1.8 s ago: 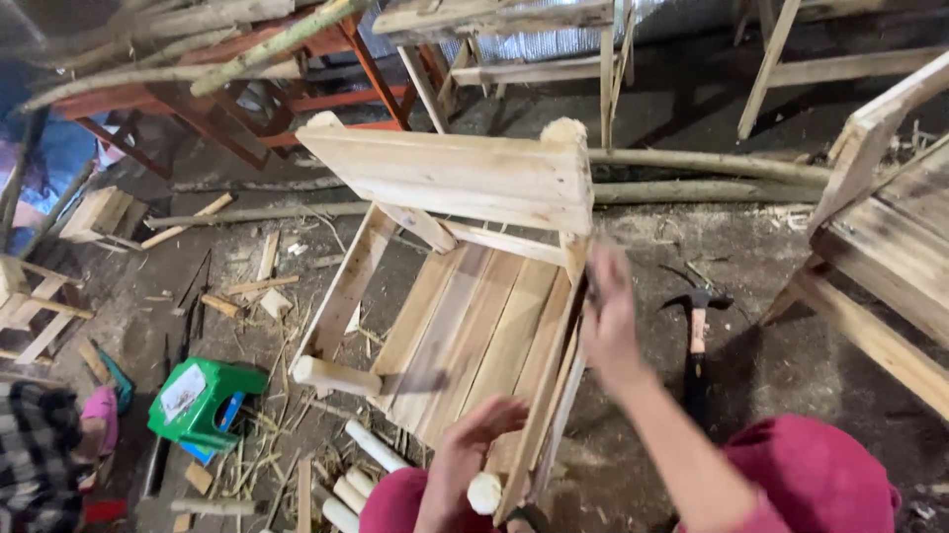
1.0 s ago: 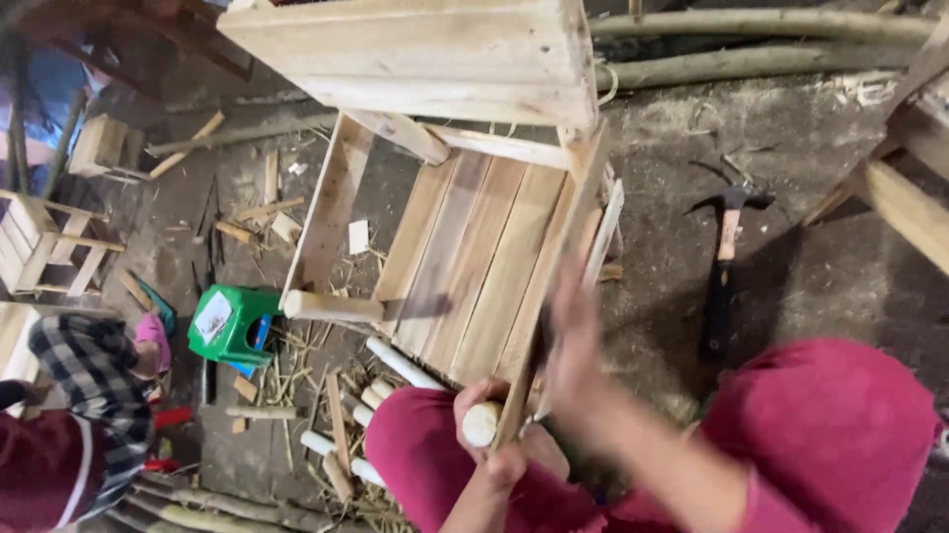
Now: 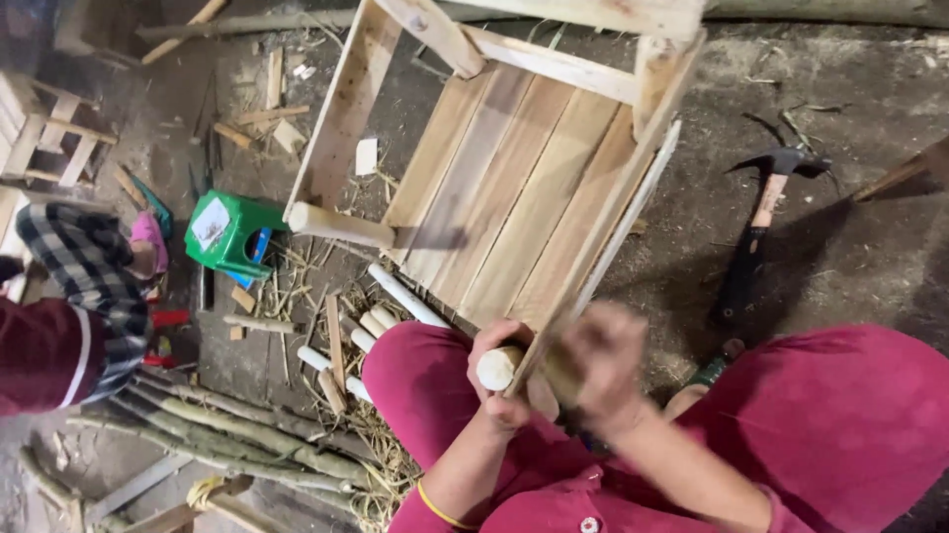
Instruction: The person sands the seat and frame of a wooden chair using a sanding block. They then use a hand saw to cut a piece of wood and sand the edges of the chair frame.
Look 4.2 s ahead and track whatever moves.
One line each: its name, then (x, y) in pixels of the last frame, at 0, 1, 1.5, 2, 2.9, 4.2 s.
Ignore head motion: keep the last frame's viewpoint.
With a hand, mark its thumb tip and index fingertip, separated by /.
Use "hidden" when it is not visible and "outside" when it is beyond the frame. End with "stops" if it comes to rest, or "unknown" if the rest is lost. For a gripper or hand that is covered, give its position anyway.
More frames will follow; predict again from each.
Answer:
small wooden armchair: (497, 126) (531, 123) (559, 106) (559, 117) (552, 117) (559, 131)
folded brown sandpaper: (564, 366) (674, 160) (659, 190) (668, 190) (672, 195) (665, 193)
left hand: (493, 407)/(517, 329) (511, 348)/(535, 348) (513, 351)/(538, 344) (504, 355)/(530, 344) (500, 351)/(526, 343) (506, 358)/(532, 348)
right hand: (534, 350)/(554, 339) (660, 181)/(687, 131) (648, 224)/(682, 152) (690, 165)/(652, 172) (689, 177)/(667, 218) (639, 215)/(671, 163)

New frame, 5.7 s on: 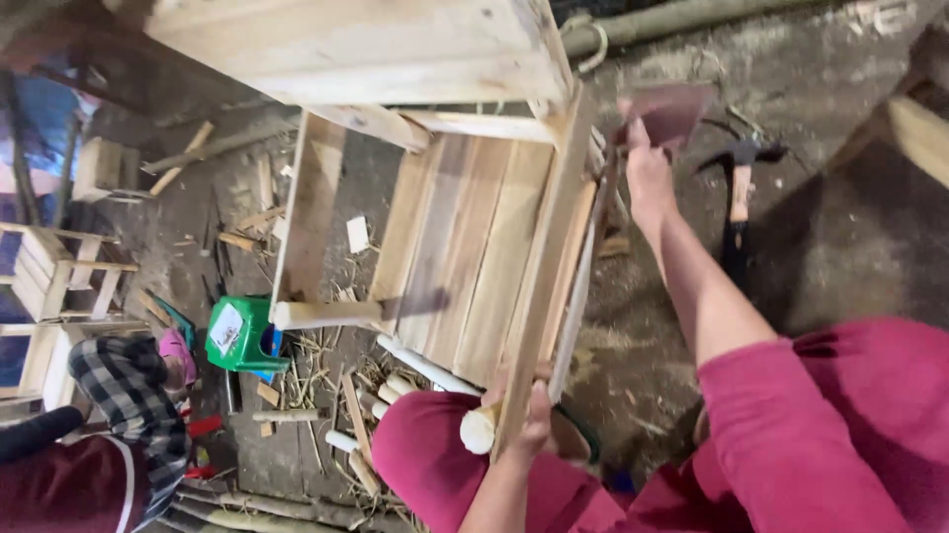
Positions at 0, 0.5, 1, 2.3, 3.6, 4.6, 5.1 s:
small wooden armchair: (442, 192) (438, 169) (509, 100) (496, 115) (484, 122) (451, 146) (459, 127)
folded brown sandpaper: (664, 116) (582, 1) outside (603, 232) (723, 146) (585, 218) (587, 232)
left hand: (537, 381)/(536, 371) (450, 357)/(465, 353) (466, 272)/(440, 234) (454, 292)/(450, 294) (452, 288)/(431, 275) (447, 287)/(426, 290) (536, 237)/(509, 232)
right hand: (633, 123)/(616, 151) (549, 40)/(531, 71) (688, 21)/outside (564, 272)/(585, 266) (695, 159)/(680, 168) (575, 254)/(568, 219) (578, 247)/(578, 218)

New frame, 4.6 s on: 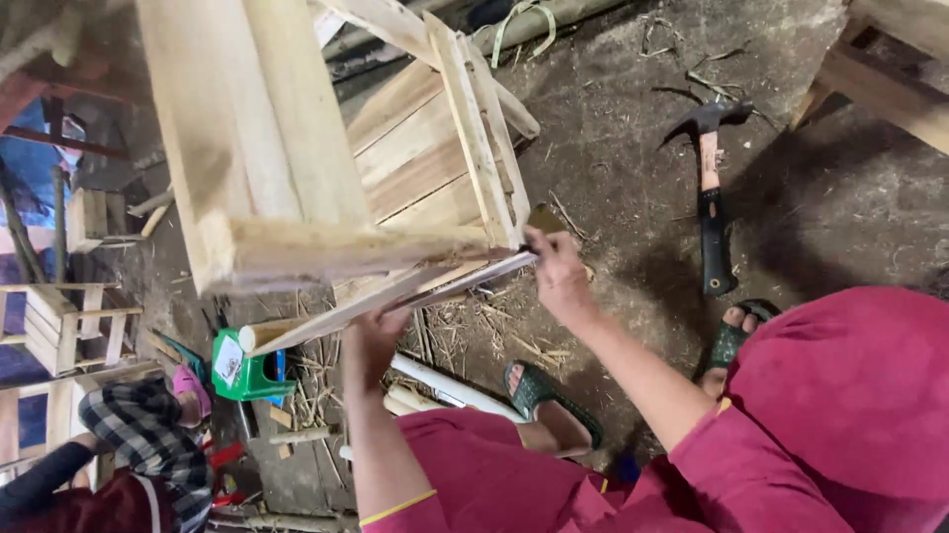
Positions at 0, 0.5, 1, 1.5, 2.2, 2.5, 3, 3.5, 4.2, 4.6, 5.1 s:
small wooden armchair: (393, 178) (385, 167) (382, 166) (380, 178) (390, 176) (389, 182) (377, 176) (316, 207) (311, 208) (321, 196) (310, 221)
folded brown sandpaper: (543, 230) (548, 241) (571, 288) (574, 279) (568, 251) (561, 251) (588, 187) (405, 289) (333, 303) (186, 416) (281, 345)
left hand: (414, 318)/(396, 321) (489, 262)/(462, 259) (489, 264)/(467, 257) (491, 263)/(472, 255) (485, 266)/(473, 260) (487, 276)/(468, 261) (480, 296)/(451, 257) (382, 396)/(379, 359) (355, 319)/(380, 286) (247, 407)/(184, 396) (308, 351)/(311, 314)
right hand: (538, 266)/(525, 233) (543, 257)/(538, 228) (580, 278)/(592, 255) (566, 322)/(564, 302) (571, 263)/(557, 231) (563, 270)/(561, 230) (568, 207)/(582, 174) (433, 325)/(400, 313) (437, 309)/(388, 241) (446, 286)/(403, 253) (436, 298)/(395, 275)

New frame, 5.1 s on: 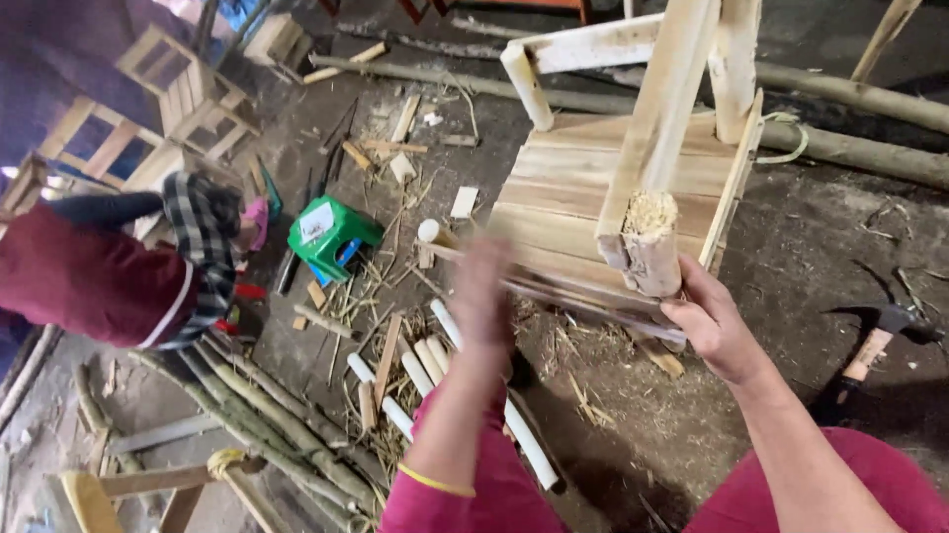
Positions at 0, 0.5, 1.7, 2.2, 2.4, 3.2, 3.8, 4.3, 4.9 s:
folded brown sandpaper: (482, 252) (471, 272) (602, 282) (561, 285) (547, 285) (494, 288) (527, 293) (641, 332) (611, 300)
left hand: (496, 271)/(522, 245) (488, 277)/(482, 270) (614, 309)/(620, 298) (606, 322)/(597, 290) (639, 372)/(655, 354) (499, 283)/(477, 272) (531, 297)/(509, 282) (644, 359)/(647, 337) (641, 323)/(655, 307)
right hand: (665, 307)/(642, 266) (673, 299)/(647, 253) (675, 309)/(656, 255) (668, 316)/(652, 269) (675, 320)/(661, 276) (668, 317)/(655, 250) (678, 299)/(676, 234) (675, 300)/(671, 236) (665, 308)/(654, 252)

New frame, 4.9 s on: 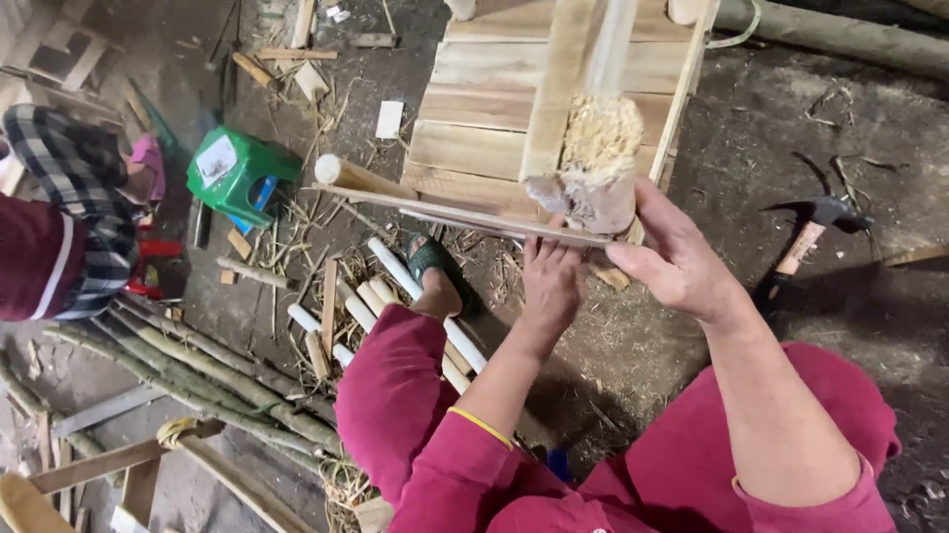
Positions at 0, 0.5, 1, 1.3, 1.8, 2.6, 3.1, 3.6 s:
small wooden armchair: (549, 104) (548, 102) (560, 109) (560, 109) (576, 79) (517, 95) (507, 85) (523, 89)
folded brown sandpaper: (546, 237) (557, 241) (636, 328) (654, 346) (634, 233) (416, 198) (447, 141) (515, 149)
left hand: (578, 261)/(593, 240) (560, 258)/(567, 239) (613, 352)/(642, 347) (641, 351)/(644, 332) (609, 219)/(586, 154) (465, 274)/(454, 260) (434, 242)/(442, 207) (381, 222)/(435, 230)
right hand: (600, 259)/(585, 190) (648, 240)/(630, 167) (751, 215)/(739, 161) (669, 356)/(631, 315) (635, 262)/(634, 161) (379, 231)/(397, 234) (461, 126)/(449, 97) (551, 133)/(526, 123)

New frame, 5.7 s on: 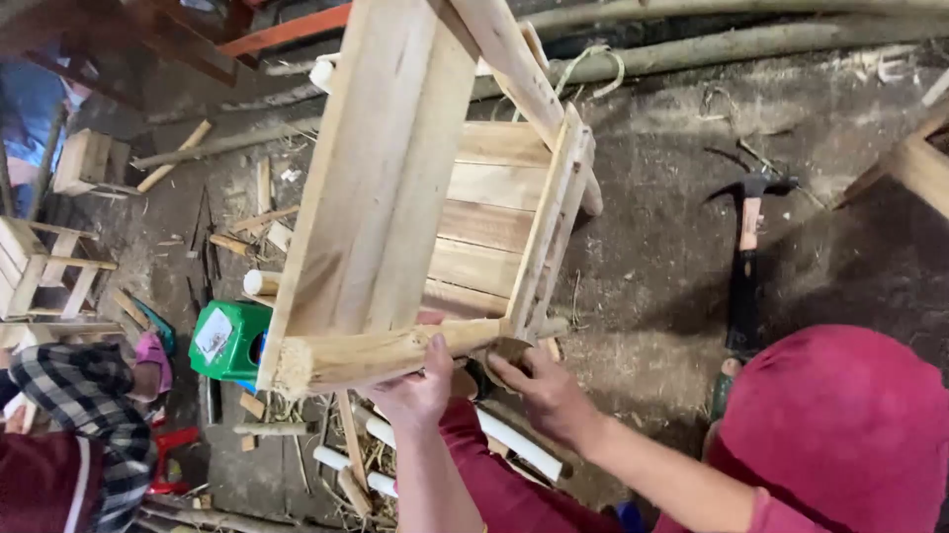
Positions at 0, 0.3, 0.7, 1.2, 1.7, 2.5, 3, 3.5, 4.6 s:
small wooden armchair: (437, 207) (434, 222) (443, 222) (447, 213) (442, 211) (436, 231) (427, 241) (421, 232) (426, 217)
folded brown sandpaper: (507, 357) (530, 177) (518, 340) (587, 188) (570, 245) (552, 320) (562, 345) (522, 353) (456, 320)
left hand: (444, 336)/(362, 326) (381, 350)/(408, 335) (375, 365)/(417, 329) (372, 368)/(418, 315) (422, 358)/(396, 341) (448, 337)/(396, 314) (442, 344)/(373, 310) (396, 376)/(411, 307) (440, 368)/(445, 337)
right hand: (499, 344)/(491, 329) (519, 179)/(523, 185) (535, 363)/(506, 334) (587, 211)/(588, 169) (589, 230)/(575, 219) (537, 343)/(542, 294) (554, 372)/(555, 354) (515, 343)/(523, 348) (473, 341)/(430, 319)

